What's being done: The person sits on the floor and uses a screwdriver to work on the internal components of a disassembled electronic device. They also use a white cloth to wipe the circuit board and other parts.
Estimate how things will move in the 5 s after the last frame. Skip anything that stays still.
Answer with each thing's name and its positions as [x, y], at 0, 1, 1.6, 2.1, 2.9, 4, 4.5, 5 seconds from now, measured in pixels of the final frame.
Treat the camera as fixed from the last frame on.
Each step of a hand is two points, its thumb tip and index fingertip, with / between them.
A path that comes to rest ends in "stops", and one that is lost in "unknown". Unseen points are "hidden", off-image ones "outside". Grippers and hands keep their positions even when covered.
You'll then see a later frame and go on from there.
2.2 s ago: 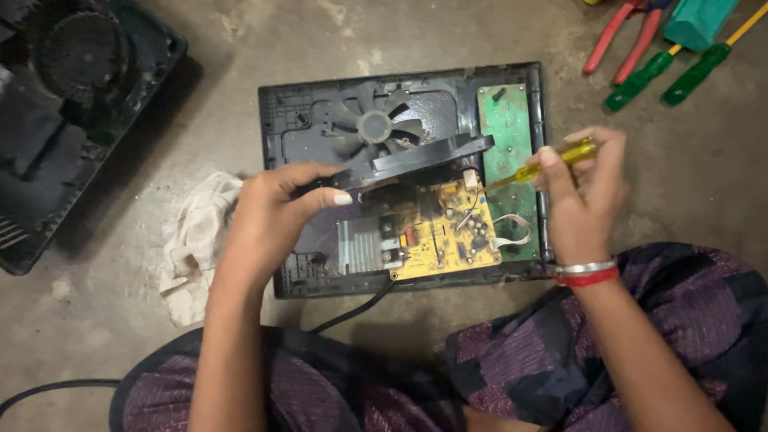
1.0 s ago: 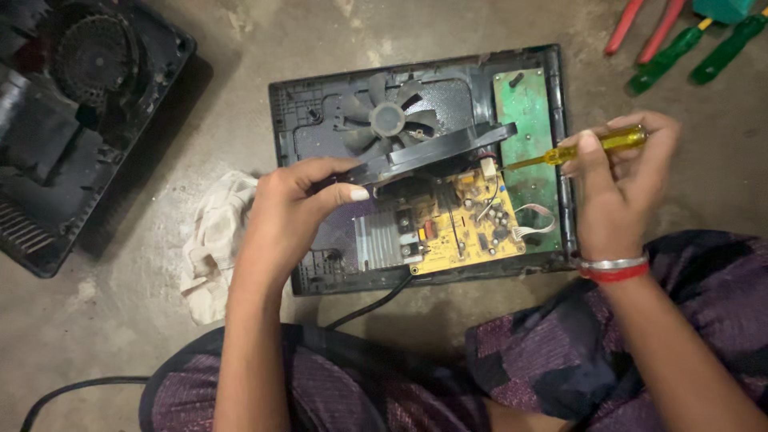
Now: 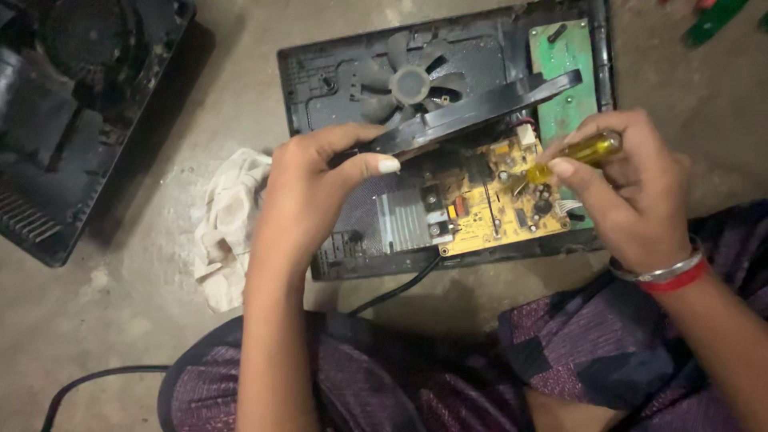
yellow-handled tester screwdriver: [564, 160] [579, 207] [733, 109] [710, 139] [674, 165] [638, 224] [636, 235] [622, 230]
black induction coil plate: [474, 116] [465, 123] [461, 122] [472, 114] [472, 117] [466, 110] [460, 119] [457, 120]
left hand: [393, 166]/[383, 134] [391, 171]/[380, 137] [385, 166]/[377, 136] [389, 161]/[390, 132] [388, 164]/[391, 133] [388, 156]/[379, 123] [380, 155]/[369, 120] [379, 153]/[370, 122]
right hand: [565, 162]/[580, 141] [577, 193]/[592, 174] outside/[765, 108] [707, 133]/[740, 114] [663, 160]/[695, 143] [622, 225]/[652, 210] [617, 236]/[644, 221] [601, 229]/[627, 214]

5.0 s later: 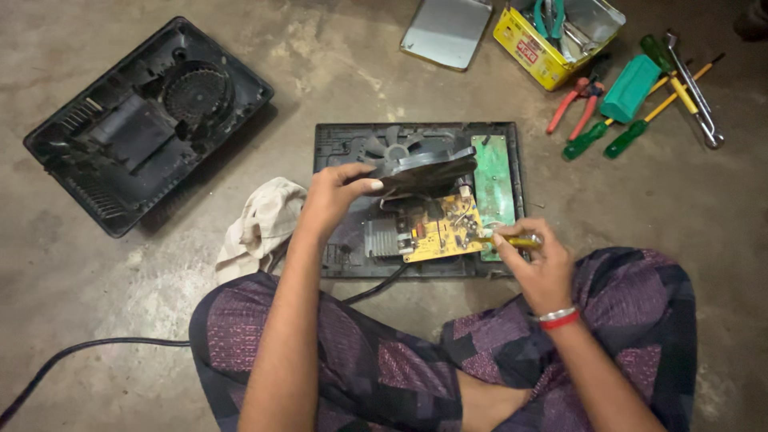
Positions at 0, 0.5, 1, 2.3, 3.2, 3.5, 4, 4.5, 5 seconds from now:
yellow-handled tester screwdriver: [511, 240] [518, 232] [521, 233] [527, 239] [486, 259] [482, 270] [483, 271] [482, 274] [479, 280]
right hand: [501, 240]/[512, 230] [514, 230]/[528, 222] [512, 229]/[528, 221] [518, 234]/[529, 231] [476, 264]/[484, 264] [474, 271]/[483, 273] [475, 268]/[483, 276] [472, 271]/[481, 273] [470, 277]/[479, 278]

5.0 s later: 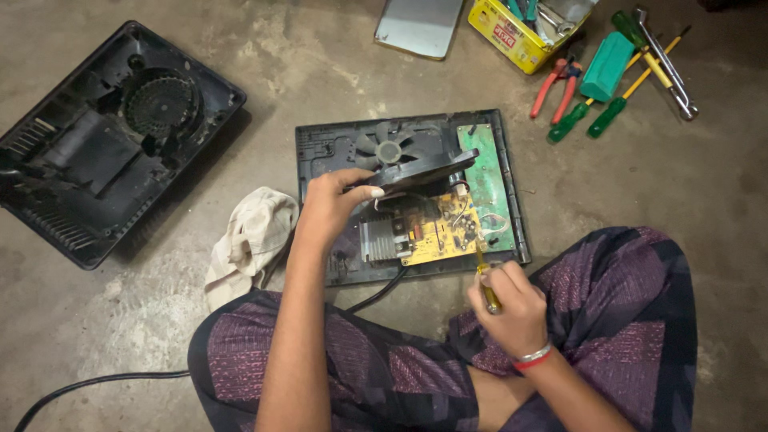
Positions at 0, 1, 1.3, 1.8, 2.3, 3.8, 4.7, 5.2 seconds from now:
yellow-handled tester screwdriver: [486, 281] [564, 201] [549, 226] [533, 224] [530, 231] [510, 186] [492, 200] [512, 200]
left hand: [379, 191]/[370, 173] [373, 194]/[366, 176] [368, 195]/[361, 177] [365, 201]/[362, 185] [362, 199]/[360, 184] [373, 199]/[368, 182] stops
right hand: [475, 278]/[486, 278] [564, 199]/[592, 181] [555, 210]/[575, 205] [538, 207]/[559, 209] [537, 212]/[555, 214] [511, 174]/[525, 164] [480, 197]/[496, 186] [521, 181]/[537, 181]

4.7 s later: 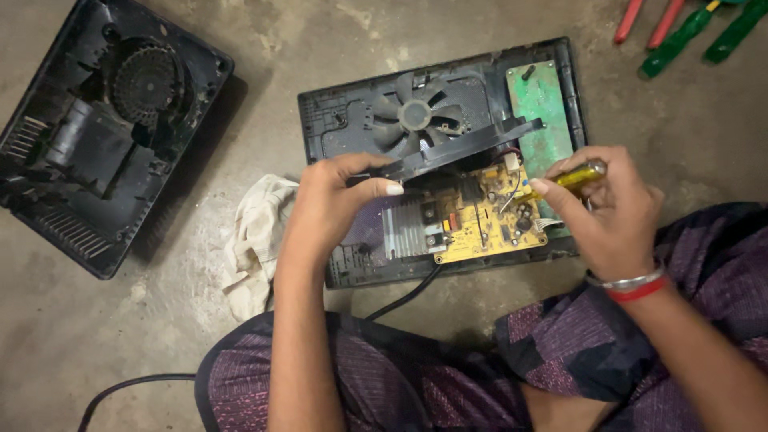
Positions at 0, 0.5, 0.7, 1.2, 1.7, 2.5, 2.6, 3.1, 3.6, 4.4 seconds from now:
yellow-handled tester screwdriver: [562, 184] [594, 177] [596, 175] [593, 182] [598, 182] [594, 218] [578, 259] [508, 274] [502, 273] [501, 270]
right hand: [544, 180]/[570, 163] [611, 149]/[640, 149] [613, 145]/[641, 146] [605, 154]/[629, 156] [613, 154]/[641, 148] [574, 212]/[609, 206] [558, 247]/[581, 249] [493, 274]/[500, 279] [487, 265]/[492, 264] [487, 263]/[500, 273]

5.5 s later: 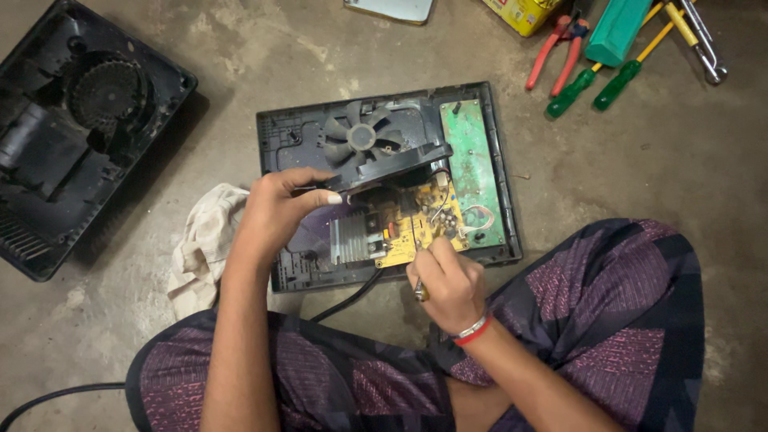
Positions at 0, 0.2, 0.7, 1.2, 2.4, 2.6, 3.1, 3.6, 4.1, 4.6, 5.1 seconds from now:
yellow-handled tester screwdriver: [425, 266] [428, 267] [424, 271] [420, 268] [417, 266] [416, 263] [421, 263] [420, 281] [497, 204] [449, 236] [443, 269]
right hand: [414, 259]/[426, 270] [419, 257]/[428, 268] [417, 262]/[425, 272] [415, 258]/[424, 270] [412, 266]/[407, 264] [410, 265]/[406, 262] [411, 266]/[414, 268] [400, 271]/[408, 270] [485, 207]/[500, 188] [438, 236]/[453, 229] [436, 272]/[445, 270]

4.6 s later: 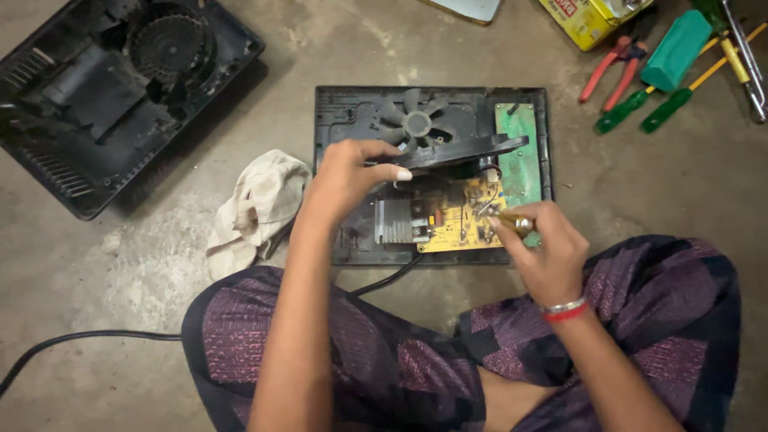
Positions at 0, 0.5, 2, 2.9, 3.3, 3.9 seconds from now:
yellow-handled tester screwdriver: [510, 221] [499, 252] [569, 188] [536, 143] [531, 155] [526, 161]
right hand: [498, 220]/[516, 214] [490, 255]/[503, 252] [587, 194]/[593, 197] [532, 149]/[546, 104] [527, 164]/[542, 117] [521, 169]/[539, 124]

